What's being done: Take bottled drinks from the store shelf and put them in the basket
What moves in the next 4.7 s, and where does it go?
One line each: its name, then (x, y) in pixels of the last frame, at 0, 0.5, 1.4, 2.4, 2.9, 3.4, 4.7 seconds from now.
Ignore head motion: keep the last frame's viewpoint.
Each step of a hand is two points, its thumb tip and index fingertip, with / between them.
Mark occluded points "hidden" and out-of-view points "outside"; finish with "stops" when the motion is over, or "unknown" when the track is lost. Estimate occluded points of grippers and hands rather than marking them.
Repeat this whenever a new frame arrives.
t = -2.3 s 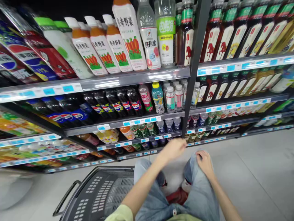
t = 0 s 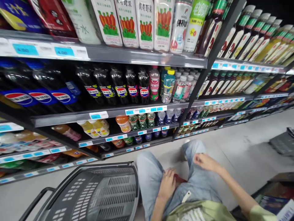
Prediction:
clear bottle with green label: (180, 88) (180, 91) (177, 147) (173, 169) (146, 161) (121, 189) (130, 177)
left hand: (173, 179)/(176, 170) (155, 164)/(156, 158) (162, 165)/(164, 158) (174, 174)/(173, 164) (136, 165)/(136, 166) (118, 190)/(115, 196) (130, 169)/(128, 170)
right hand: (193, 158)/(196, 160) (180, 82)/(182, 74) (178, 144)/(178, 144) (173, 171)/(167, 165) (195, 145)/(194, 144) (194, 145)/(193, 145) (190, 141)/(189, 141)

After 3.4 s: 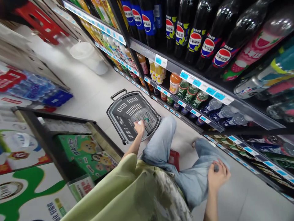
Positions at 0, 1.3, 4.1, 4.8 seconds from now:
clear bottle with green label: (143, 122) (151, 121) hidden (152, 122)
clear bottle with pink label: outside outside (182, 145) (142, 124)
left hand: (142, 121)/(139, 122) (155, 117)/(154, 116) unknown
right hand: (214, 164)/(212, 162) (214, 155)/(213, 154) (190, 149)/(188, 143) (195, 147)/(195, 146)

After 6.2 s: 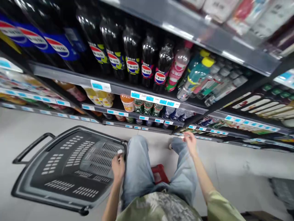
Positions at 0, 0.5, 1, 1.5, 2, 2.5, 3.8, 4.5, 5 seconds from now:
clear bottle with pink label: (204, 82) (202, 84) (200, 86) (195, 133) (160, 171) (157, 163) (105, 168) (116, 175) (119, 173)
left hand: (119, 156)/(120, 154) (139, 160)/(132, 151) (137, 160)/(131, 150) (143, 164)/(143, 154) unknown
right hand: (182, 137)/(182, 137) (211, 83)/(221, 71) (209, 82)/(217, 77) (214, 136)/(215, 138) (168, 166)/(169, 166) (156, 170)/(158, 166) (188, 164)/(186, 165) (189, 163)/(186, 162) (189, 162)/(188, 161)

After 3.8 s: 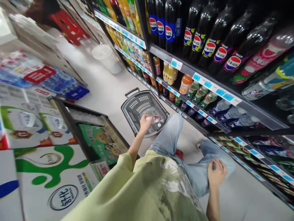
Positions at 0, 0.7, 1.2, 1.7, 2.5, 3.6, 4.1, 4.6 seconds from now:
clear bottle with pink label: (153, 119) (154, 131) (155, 131) (155, 127) hidden hidden hidden hidden
clear bottle with yellow label: hidden hidden hidden hidden outside outside (293, 125) (197, 155)
left hand: (151, 116)/(150, 118) (156, 129)/(152, 128) (159, 128)/(156, 128) (156, 126)/(155, 124) (225, 125)/(233, 124) outside (275, 107)/(266, 105) (196, 143)/(191, 144)
right hand: (211, 162)/(209, 162) (212, 163)/(210, 161) (213, 162)/(212, 162) (210, 159)/(209, 159) (210, 157)/(207, 154) (212, 158)/(209, 155) stops

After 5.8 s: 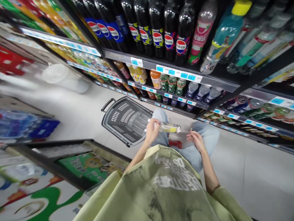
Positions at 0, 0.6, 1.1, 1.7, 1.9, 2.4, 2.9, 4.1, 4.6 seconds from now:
clear bottle with yellow label: (167, 128) (134, 131) (138, 132) (142, 134) stops
clear bottle with yellow label: hidden hidden hidden hidden hidden hidden (290, 69) (175, 134) (178, 135)
left hand: (158, 123)/(157, 123) (134, 127)/(132, 127) unknown
right hand: (191, 133)/(189, 133) (189, 134)/(188, 134) (188, 133)/(188, 134) (184, 131)/(186, 133) (185, 128)/(186, 130) (254, 98)/(259, 94) outside (185, 131)/(186, 134) (188, 130)/(188, 132)

